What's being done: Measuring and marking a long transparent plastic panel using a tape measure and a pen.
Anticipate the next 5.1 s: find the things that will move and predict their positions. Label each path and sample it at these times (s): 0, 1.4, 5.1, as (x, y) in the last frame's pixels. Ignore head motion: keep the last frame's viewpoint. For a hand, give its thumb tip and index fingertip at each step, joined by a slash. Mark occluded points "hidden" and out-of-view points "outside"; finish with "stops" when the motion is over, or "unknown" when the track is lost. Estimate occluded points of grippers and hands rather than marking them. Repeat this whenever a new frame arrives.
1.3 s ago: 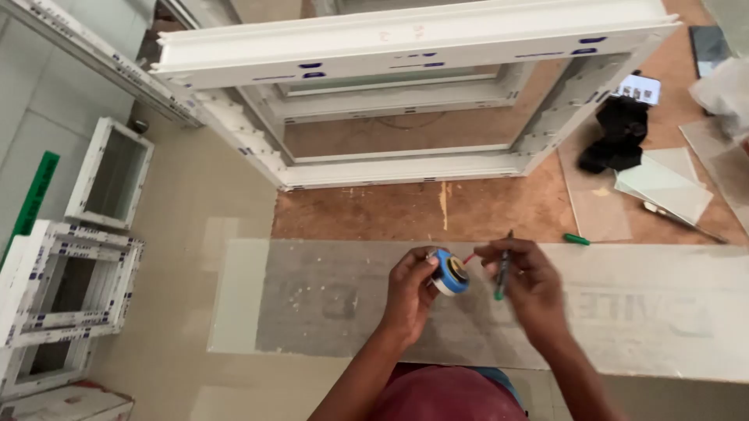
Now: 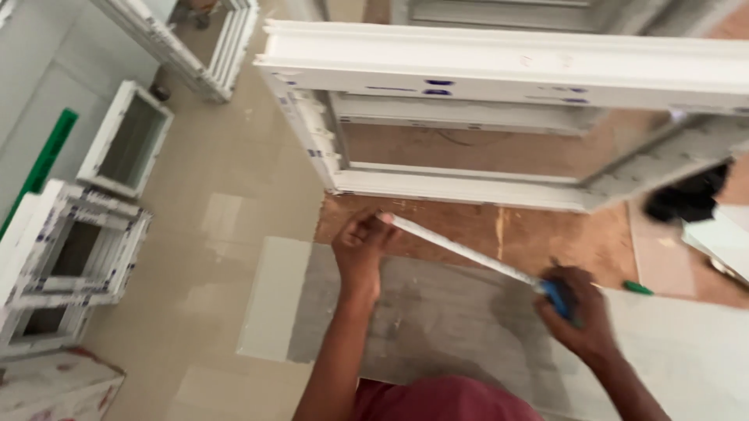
blue tape measure: (556, 298) (637, 236) hidden
left hand: (387, 219)/(381, 210) (349, 187)/(346, 183) (372, 183)/(354, 173)

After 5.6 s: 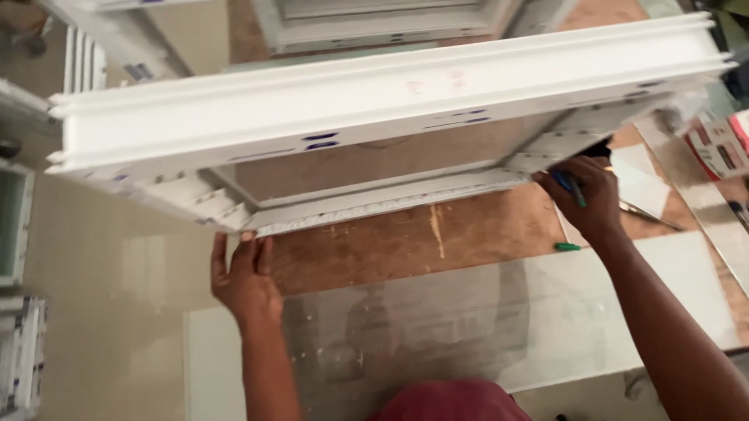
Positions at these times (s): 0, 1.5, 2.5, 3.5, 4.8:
blue tape measure: (562, 180) (549, 223) (492, 308) (436, 308) (509, 292)
black pen with green end: (575, 189) (560, 232) (506, 300) (447, 301) (516, 290)
left hand: (249, 241)/(223, 232) (231, 279)/(218, 265) (218, 337)/(190, 359) (172, 318)/(177, 313) (474, 357)/(462, 294)
right hand: (537, 176)/(552, 173) (530, 226)/(541, 221) (474, 304)/(484, 295) (421, 305)/(432, 297) (490, 286)/(506, 282)

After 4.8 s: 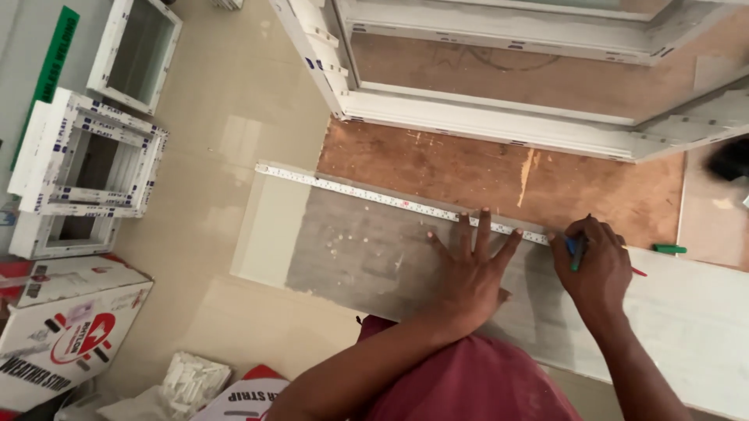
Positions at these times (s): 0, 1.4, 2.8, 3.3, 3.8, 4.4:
blue tape measure: (571, 246) (542, 235) (549, 237) (538, 261) (537, 332) (515, 350)
black pen with green end: (579, 247) (547, 229) (571, 236) (546, 254) (540, 321) (536, 335)
left hand: (506, 295)/(519, 231) (517, 293)/(513, 235) (519, 294)/(520, 233) (503, 298)/(513, 249) (271, 271)/(246, 257) (235, 242)/(237, 238)
right hand: (552, 235)/(572, 236) (522, 233)/(523, 220) (549, 235)/(543, 218) (531, 276)/(525, 252) (523, 342)/(515, 314) (522, 353)/(511, 326)

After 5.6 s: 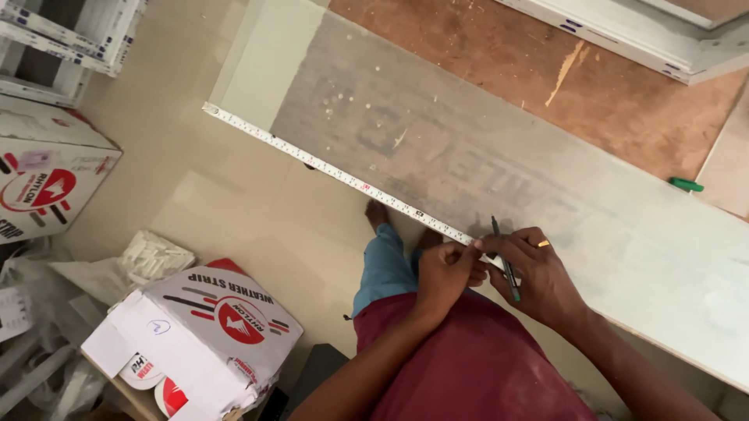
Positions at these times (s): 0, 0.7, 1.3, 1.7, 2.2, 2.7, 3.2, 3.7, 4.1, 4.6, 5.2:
blue tape measure: (501, 264) (506, 254) (501, 257) (500, 256) (501, 257) (501, 257) (502, 259) (488, 263) (452, 288) (478, 254) (549, 243)
black pen with green end: (506, 260) (504, 245) (505, 248) (504, 247) (505, 248) (503, 247) (503, 250) (574, 244) (730, 269) outside outside
left hand: (479, 243)/(480, 260) (476, 244)/(477, 258) (479, 243)/(478, 258) (477, 242)/(477, 256) (479, 242)/(478, 257) (478, 243)/(478, 256) (478, 244)/(478, 257) (463, 251)/(466, 249) (453, 259)/(458, 260) (451, 253)/(449, 244) (574, 255)/(575, 250)
right hand: (491, 274)/(481, 243) (481, 239)/(481, 227) (482, 246)/(479, 234) (481, 245)/(479, 233) (481, 245)/(480, 233) (481, 246)/(479, 234) (482, 246)/(480, 236) (560, 229)/(554, 216) (705, 260)/(743, 236) outside outside

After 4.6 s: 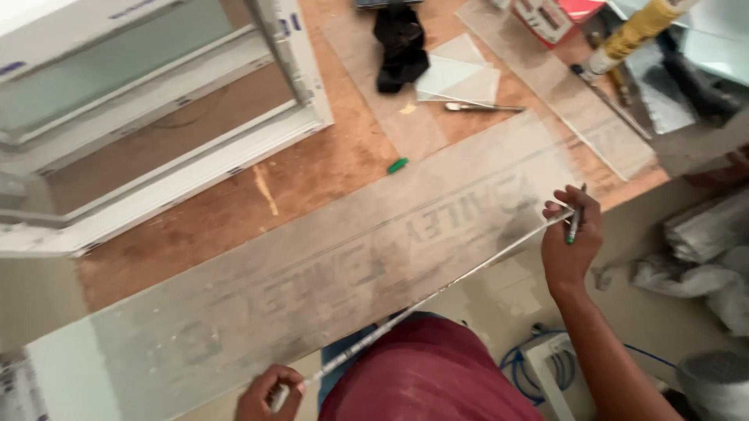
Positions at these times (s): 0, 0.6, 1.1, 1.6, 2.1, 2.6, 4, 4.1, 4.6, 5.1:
blue tape measure: (279, 395) (329, 328) (289, 339) (257, 363) (246, 374) (248, 373) stops
black pen with green end: (576, 215) (609, 225) (550, 252) (486, 282) (418, 314) (394, 326) (372, 330) (372, 330) (371, 329) (397, 325)
left hand: (300, 386)/(295, 379) (348, 322)/(347, 316) (307, 328)/(305, 319) (265, 357)/(267, 352) (257, 364)/(261, 357) (261, 364)/(263, 359) stops
right hand: (555, 212)/(563, 190) (587, 214)/(593, 206) unknown

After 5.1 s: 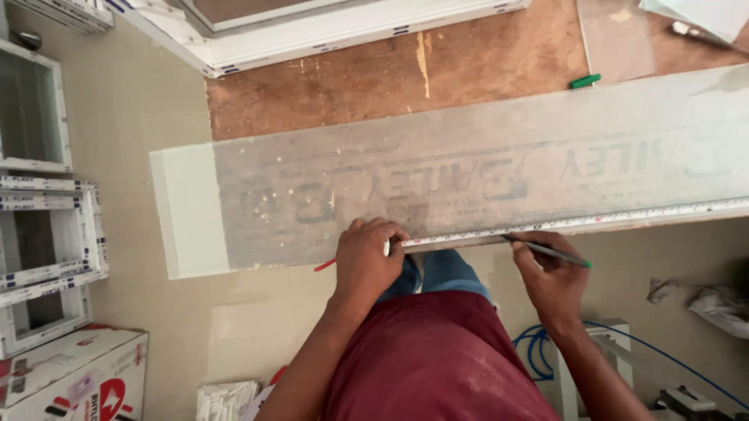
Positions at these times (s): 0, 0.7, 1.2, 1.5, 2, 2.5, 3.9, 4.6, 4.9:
blue tape measure: (386, 247) (379, 166) (373, 144) (367, 151) (369, 149) (367, 148) (365, 150) (283, 299) (287, 330)
black pen with green end: (548, 251) (596, 233) (599, 213) (557, 187) (516, 147) (502, 146) (549, 205) (403, 164) (347, 148)
left hand: (398, 245)/(402, 239) (398, 164)/(404, 157) (390, 142)/(396, 138) (380, 148)/(384, 140) (379, 146)/(382, 140) (380, 146)/(381, 141) (384, 149)/(385, 143) (296, 286)/(296, 278) (295, 314)/(295, 306)
right hand: (517, 245)/(521, 236) (566, 219)/(571, 212) (568, 201)/(572, 194) (529, 176)/(532, 165) (487, 143)/(491, 135) (475, 142)/(476, 134) (516, 195)/(520, 185) (384, 174)/(383, 144) (333, 172)/(331, 135)

